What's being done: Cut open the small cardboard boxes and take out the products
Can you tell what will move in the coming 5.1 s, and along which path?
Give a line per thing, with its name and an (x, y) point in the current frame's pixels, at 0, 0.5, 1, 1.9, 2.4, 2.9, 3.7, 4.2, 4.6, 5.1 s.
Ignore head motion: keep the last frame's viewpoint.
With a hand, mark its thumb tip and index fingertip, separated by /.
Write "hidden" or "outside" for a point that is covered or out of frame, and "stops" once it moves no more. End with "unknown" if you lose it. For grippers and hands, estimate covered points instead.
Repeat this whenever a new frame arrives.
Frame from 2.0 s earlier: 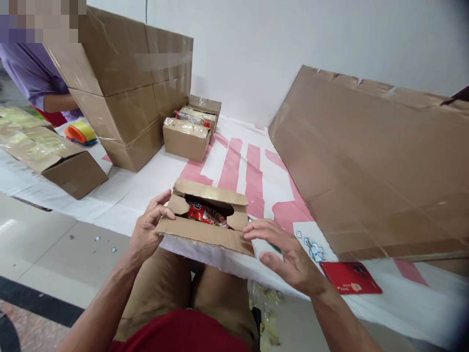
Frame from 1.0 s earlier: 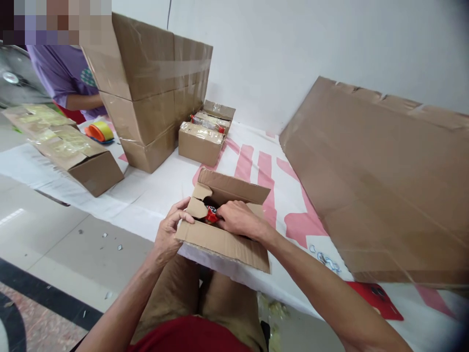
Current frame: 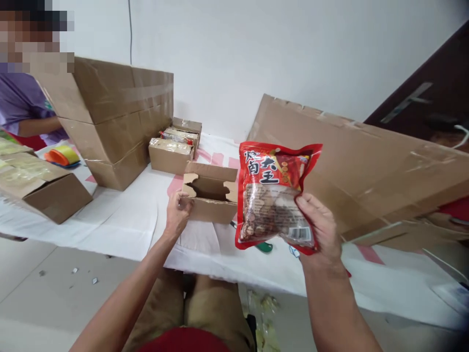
red snack packet: (277, 196) (227, 227) (193, 202) (129, 215) (153, 175) (161, 171) (171, 166) (165, 164) (174, 165) (172, 161)
left hand: (190, 203)/(185, 193) (212, 249)/(199, 220) (165, 223)/(173, 202) (107, 244)/(115, 231) (143, 185)/(141, 184) unknown
right hand: (296, 198)/(294, 204) (252, 208)/(242, 217) (227, 213)/(225, 196) (166, 222)/(170, 215) (175, 226)/(176, 220) (180, 235)/(176, 233) (179, 237)/(175, 236) (179, 239)/(175, 239) (180, 238)/(175, 239) (205, 242)/(196, 239)

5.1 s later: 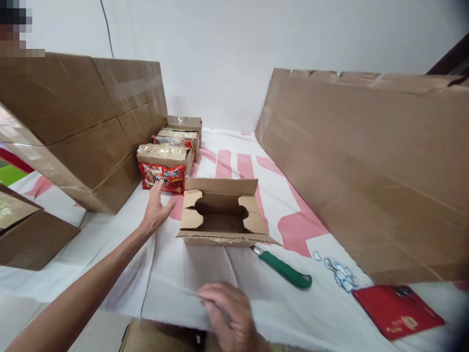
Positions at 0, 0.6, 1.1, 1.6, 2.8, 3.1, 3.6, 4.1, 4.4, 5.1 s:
small taped cardboard box: (222, 215) (210, 234) (201, 262) (190, 247) (150, 198) (154, 192) (153, 191) (150, 187) (153, 179) (164, 164)
left hand: (174, 200)/(163, 179) (182, 233)/(173, 210) (165, 251)/(155, 231) (150, 265)/(144, 244) (164, 219)/(141, 206) (170, 210)/(149, 199) (169, 215)/(140, 203) (172, 207)/(149, 195) (172, 198)/(154, 186) (182, 181)/(162, 171)
right hand: (212, 298)/(199, 294) (243, 254)/(247, 224) (244, 251)/(233, 231) (224, 289)/(236, 231) (174, 220)/(187, 195) (180, 218)/(189, 196) (176, 224)/(180, 200) (179, 222)/(177, 205) (181, 220)/(177, 209) (182, 220)/(177, 212)

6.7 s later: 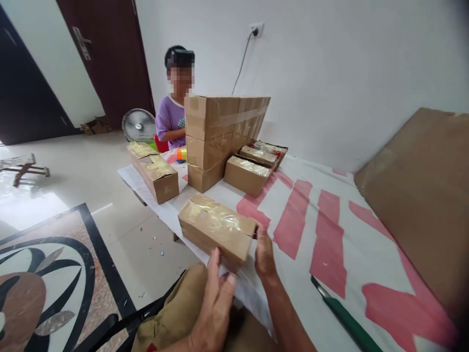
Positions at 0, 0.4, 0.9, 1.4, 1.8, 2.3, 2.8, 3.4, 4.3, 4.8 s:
small taped cardboard box: (218, 229) (265, 259) (265, 263) (263, 263) (265, 264) (266, 268) (266, 262) (263, 258) (267, 260) (267, 261)
green utility knife: (343, 315) (343, 315) (343, 315) (343, 315) outside outside (284, 257) (278, 252) (321, 274) (372, 307)
left hand: (228, 280)/(218, 248) (225, 235)/(223, 219) (237, 241)/(233, 216) (236, 241)/(237, 221) (236, 241)/(238, 221) (241, 235)/(241, 221) (245, 238)/(248, 225) (244, 239)/(247, 225) (244, 240)/(246, 225) (246, 236)/(243, 219)
right hand: (263, 225)/(246, 218) (335, 278)/(319, 254) (312, 278)/(313, 257) (355, 311)/(346, 299) (351, 327)/(344, 315) (331, 287)/(315, 277) (296, 264)/(287, 259) (288, 265)/(292, 264) (327, 281)/(337, 295) (378, 313)/(363, 303)

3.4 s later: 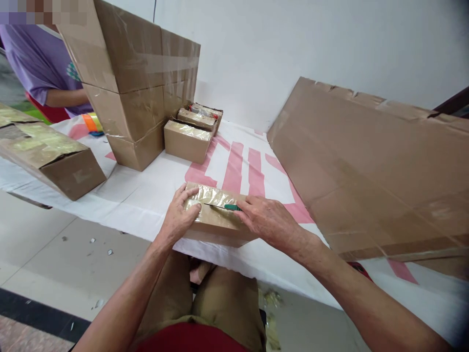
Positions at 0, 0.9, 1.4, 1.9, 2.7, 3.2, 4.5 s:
small taped cardboard box: (216, 214) (221, 215) (222, 216) (225, 217) (225, 220) (220, 219) (221, 217)
green utility knife: (229, 207) (256, 211) (280, 217) (270, 227) (281, 237) stops
green and white drink carton: hidden hidden hidden hidden (216, 220) (216, 220) (260, 205)
left hand: (197, 204)/(199, 190) (197, 205)/(198, 190) (198, 200)/(193, 185) (191, 222)/(180, 203) (194, 219)/(182, 220) (191, 225)/(183, 224) (205, 225)/(189, 215)
right hand: (236, 212)/(239, 210) (262, 213)/(268, 220) (287, 220)/(279, 217) (270, 224)/(264, 216) (264, 238)/(244, 234) (233, 206)/(229, 190) (270, 217)/(263, 200)

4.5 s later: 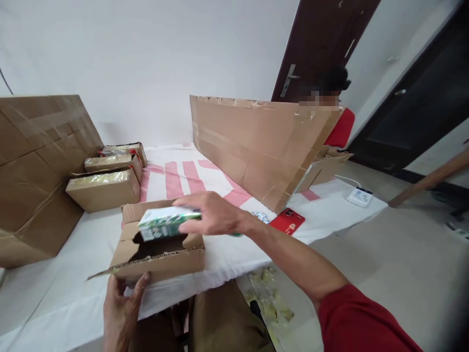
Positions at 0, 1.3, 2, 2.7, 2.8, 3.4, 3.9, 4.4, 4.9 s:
small taped cardboard box: (158, 249) (173, 207) stops
green and white drink carton: (169, 223) (158, 295) (83, 308) (86, 256) (91, 248) (112, 207) (111, 206) (111, 202) (111, 202)
left hand: (148, 268)/(133, 266) (137, 298)/(145, 274) outside/(22, 313) (66, 275)/(62, 256) (71, 265)/(69, 247) (101, 214)/(96, 206) (100, 217)/(94, 208) unknown
right hand: (180, 228)/(174, 215) (178, 307)/(156, 278) (123, 303)/(133, 248) (109, 255)/(112, 232) (111, 249)/(114, 227) (125, 212)/(129, 199) (126, 213)/(128, 201) (121, 215)/(127, 198) (121, 216)/(127, 199)

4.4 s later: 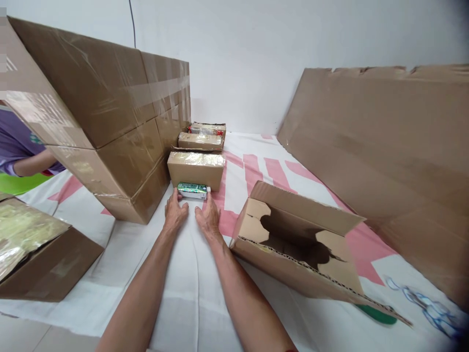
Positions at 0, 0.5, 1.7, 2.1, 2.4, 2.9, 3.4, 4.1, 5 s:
small taped cardboard box: (297, 244) (297, 244) (294, 251) (305, 265) (298, 260) (190, 208) (184, 199) (192, 187) (201, 164)
right hand: (198, 208)/(206, 191) (198, 209)/(205, 192) (416, 236)/(395, 216) (429, 284)/(352, 245) (354, 312)/(346, 246) (221, 229)/(231, 193) (211, 224)/(215, 202) (216, 221)/(218, 205) (219, 215)/(219, 203)

